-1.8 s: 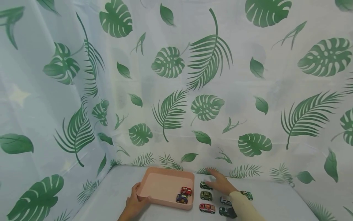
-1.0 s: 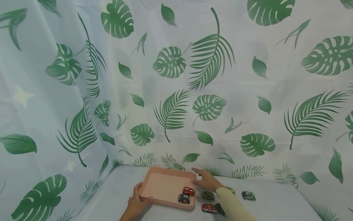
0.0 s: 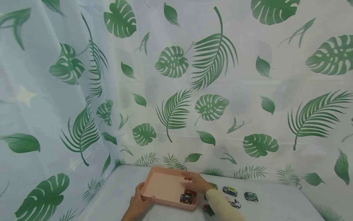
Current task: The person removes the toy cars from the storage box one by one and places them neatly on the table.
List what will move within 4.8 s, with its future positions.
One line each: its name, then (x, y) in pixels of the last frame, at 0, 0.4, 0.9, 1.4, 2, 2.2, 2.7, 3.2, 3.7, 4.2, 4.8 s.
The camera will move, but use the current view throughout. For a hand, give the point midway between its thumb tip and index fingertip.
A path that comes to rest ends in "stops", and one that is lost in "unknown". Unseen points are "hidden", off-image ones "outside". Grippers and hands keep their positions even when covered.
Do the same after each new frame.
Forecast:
red toy car: (190, 193) (190, 193) (188, 189) (187, 186) (191, 180) (195, 180) (207, 183) (220, 186) (236, 191) (249, 195) (248, 205)
right hand: (187, 178) (187, 182) (189, 185) (188, 181) (192, 176) (196, 176) (208, 177) (221, 181) (236, 187) (249, 191) (247, 201)

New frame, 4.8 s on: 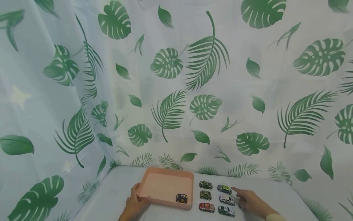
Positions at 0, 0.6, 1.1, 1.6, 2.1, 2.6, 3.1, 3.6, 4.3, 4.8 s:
right hand: (241, 198) (238, 197) (229, 189) (215, 184) (204, 180) (194, 180) (188, 180) (184, 183) (184, 192) (183, 189)

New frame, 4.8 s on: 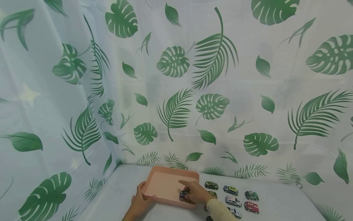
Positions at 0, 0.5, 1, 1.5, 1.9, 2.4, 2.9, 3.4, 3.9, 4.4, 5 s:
dark blue toy car: (185, 195) (186, 194) (188, 193) (191, 192) (195, 190) (202, 192) (209, 195) (217, 199) (231, 204) (247, 211) (254, 218)
right hand: (188, 189) (189, 188) (191, 187) (194, 186) (197, 184) (204, 185) (211, 189) (219, 192) (234, 197) (249, 205) (256, 212)

